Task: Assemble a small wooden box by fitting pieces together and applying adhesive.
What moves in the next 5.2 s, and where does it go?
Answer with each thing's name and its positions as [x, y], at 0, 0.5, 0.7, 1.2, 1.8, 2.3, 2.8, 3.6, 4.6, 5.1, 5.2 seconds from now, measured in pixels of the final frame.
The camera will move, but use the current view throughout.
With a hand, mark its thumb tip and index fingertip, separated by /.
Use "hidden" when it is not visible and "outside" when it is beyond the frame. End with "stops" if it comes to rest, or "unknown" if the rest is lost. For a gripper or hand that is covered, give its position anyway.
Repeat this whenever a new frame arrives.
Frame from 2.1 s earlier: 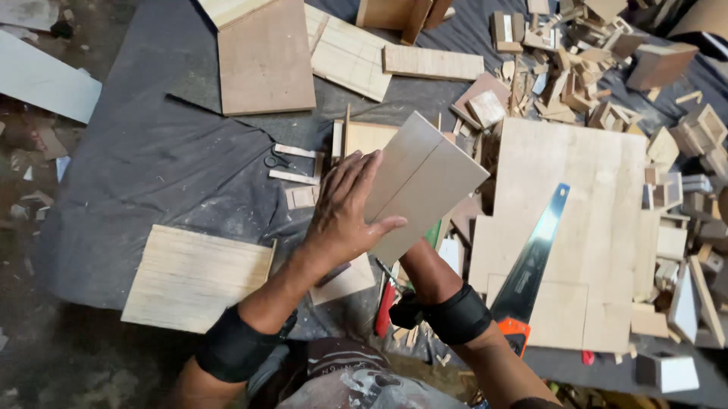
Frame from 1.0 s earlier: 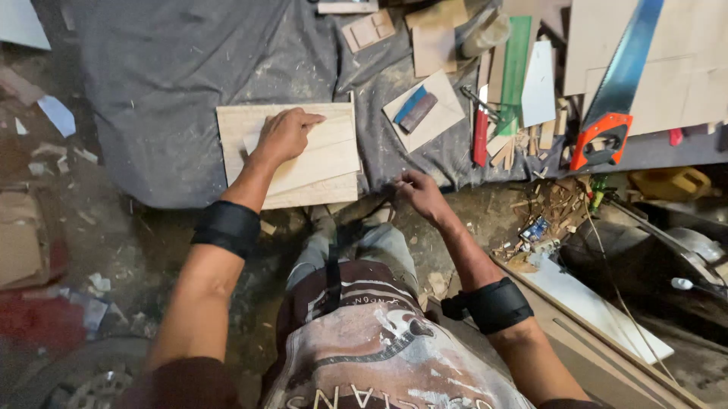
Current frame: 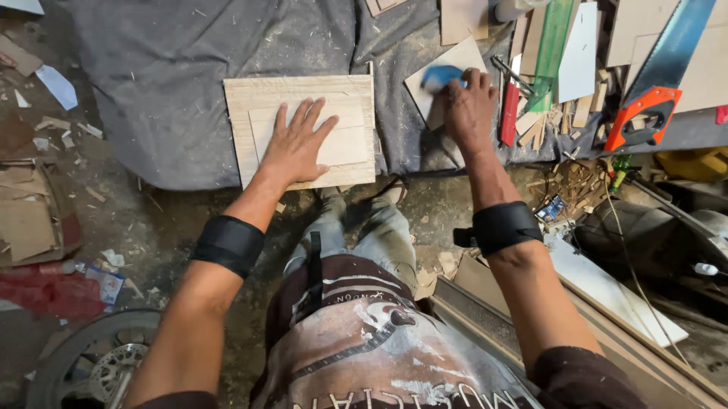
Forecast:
thin rectangular plywood panel: [309, 135] [309, 135] [309, 135] [280, 167] [356, 111] [315, 195] [297, 213] [274, 154] [237, 188] [281, 126] [270, 137]
folded sandpaper piece: [444, 82] [373, 124] [321, 133] [243, 140] [274, 136] [289, 154] [289, 140] [277, 133] [283, 138] [278, 130] [275, 130]
left hand: [324, 173]/[334, 117] [337, 168]/[334, 117] [325, 139]/[329, 128] [255, 145]/[252, 132] [266, 123]/[267, 126] [296, 172]/[272, 168] [297, 161]/[295, 125] [273, 158]/[287, 119] [272, 157]/[287, 122] [273, 156]/[284, 125] [270, 158]/[286, 119]
right hand: [445, 100]/[449, 82] [374, 142]/[376, 131] [336, 139]/[330, 132] [325, 183]/[313, 132] [364, 132]/[363, 126] [323, 190]/[324, 182] [319, 192]/[319, 187] [305, 164]/[307, 159] [289, 177]/[290, 166] [307, 148]/[311, 140] [304, 147]/[307, 136]

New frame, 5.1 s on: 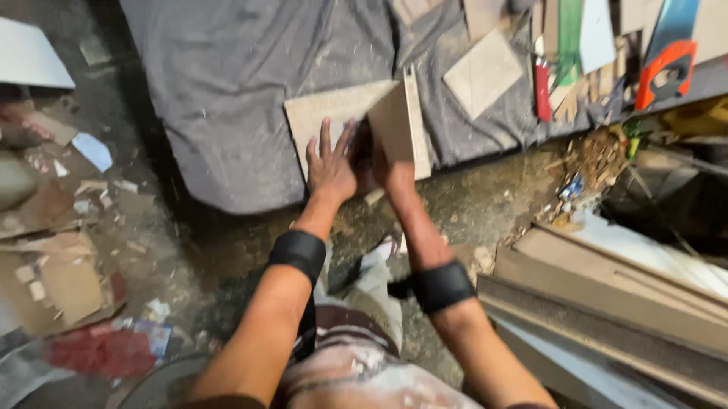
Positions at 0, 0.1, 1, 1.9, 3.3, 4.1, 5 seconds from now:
thin rectangular plywood panel: [395, 123] [393, 132] [390, 113] [390, 166] [384, 175] [393, 141] [421, 200]
folded sandpaper piece: [355, 141] [354, 141] [361, 143] [366, 144] [365, 143] [366, 142] [376, 136]
left hand: [346, 168]/[354, 137] [344, 170]/[356, 131] [363, 164]/[367, 129] [353, 165]/[359, 132] [352, 165]/[355, 133] [359, 175]/[361, 130] [373, 156]/[368, 122]
right hand: [378, 155]/[378, 148] [378, 153]/[378, 143] [375, 133]/[375, 126] [373, 162]/[372, 145] [368, 177]/[363, 169] [380, 158]/[378, 150] [401, 214]/[403, 201]

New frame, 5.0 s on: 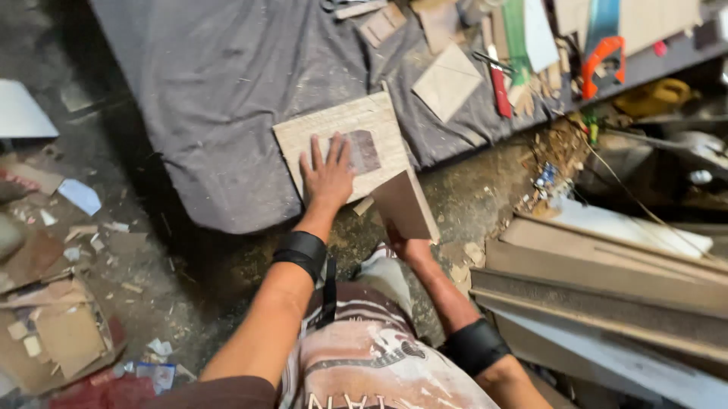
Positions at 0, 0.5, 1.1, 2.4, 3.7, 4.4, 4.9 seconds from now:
thin rectangular plywood panel: [405, 206] [469, 149] outside outside outside outside outside
folded sandpaper piece: [356, 152] [361, 172] [343, 174] stops
left hand: [354, 171]/[346, 140] [369, 154]/[366, 122] [457, 19]/[461, 26] outside outside outside outside
right hand: [388, 220]/[388, 209] [451, 175]/[442, 163] outside outside outside outside outside

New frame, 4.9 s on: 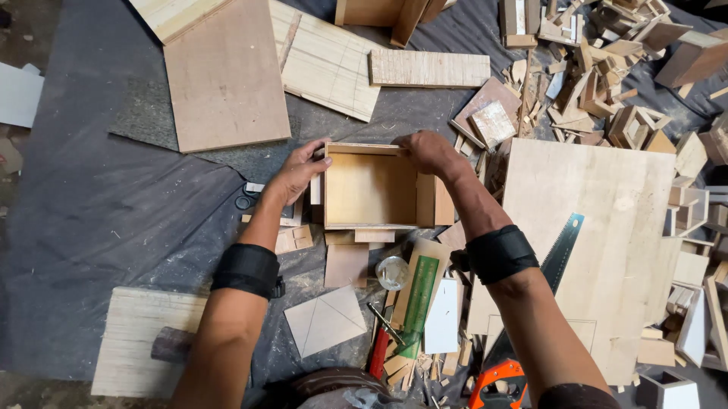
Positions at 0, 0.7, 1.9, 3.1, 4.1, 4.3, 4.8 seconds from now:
right hand: [401, 150]/[395, 143] [401, 161]/[398, 133] [422, 157]/[413, 157] [411, 161]/[411, 146] [411, 175]/[409, 157] stops

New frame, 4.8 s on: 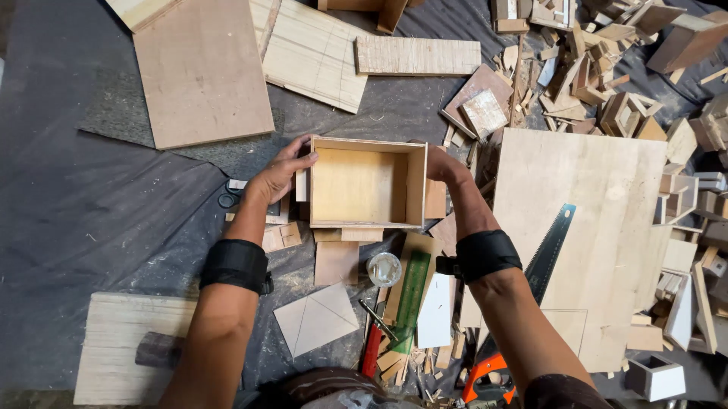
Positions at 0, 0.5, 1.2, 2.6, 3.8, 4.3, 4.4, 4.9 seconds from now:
thin rectangular plywood panel: [369, 144] [369, 145] [372, 147] [379, 147] [380, 146] [382, 115] [391, 102] [386, 238]
small open wooden box: [367, 183] [369, 184] [370, 187] [376, 182] [379, 181] [376, 188] [380, 193] [338, 215]
left hand: [317, 155]/[315, 137] [319, 157]/[316, 137] [322, 158]/[316, 146] [333, 159]/[322, 138] [328, 163]/[319, 139] [329, 177]/[315, 148] [329, 179]/[308, 145] [332, 268]/[341, 244]
right hand: [405, 166]/[403, 152] [406, 162]/[407, 149] [408, 166]/[409, 153] [439, 151]/[421, 165] [433, 147]/[443, 124] [431, 124]/[425, 117] [446, 123]/[443, 109] [450, 226]/[449, 193]

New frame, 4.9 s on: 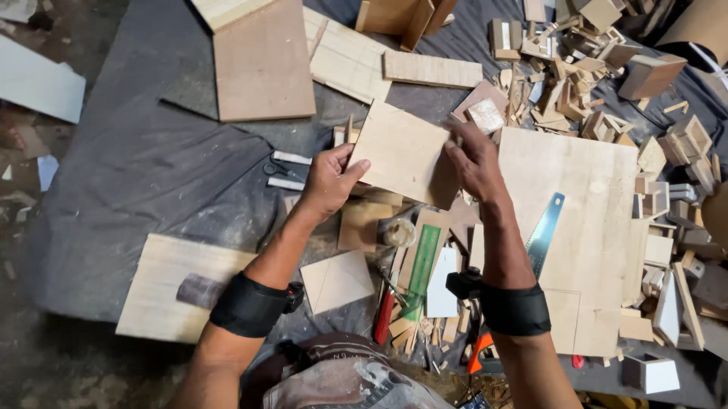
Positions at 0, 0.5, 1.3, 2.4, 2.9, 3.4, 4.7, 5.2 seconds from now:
thin rectangular plywood panel: [407, 153] [362, 244] [266, 318] [227, 332] [231, 314] [267, 262] [245, 319] [244, 321]
folded sandpaper piece: [202, 291] [202, 291] [211, 296] [215, 278] [216, 276] [217, 275] [217, 280] [220, 281]
left hand: [372, 165]/[376, 154] [301, 252]/[310, 239] [212, 302]/[227, 287] [220, 291]/[229, 263] [220, 289]/[230, 261] [208, 286]/[234, 263] [222, 287]/[234, 260] [224, 294]/[234, 266]
right hand: [451, 146]/[449, 125] [368, 305]/[360, 261] [230, 314]/[238, 309] [210, 328]/[220, 311] [212, 316]/[220, 300] [245, 287]/[252, 283] [230, 318]/[238, 302] [229, 320]/[234, 309]

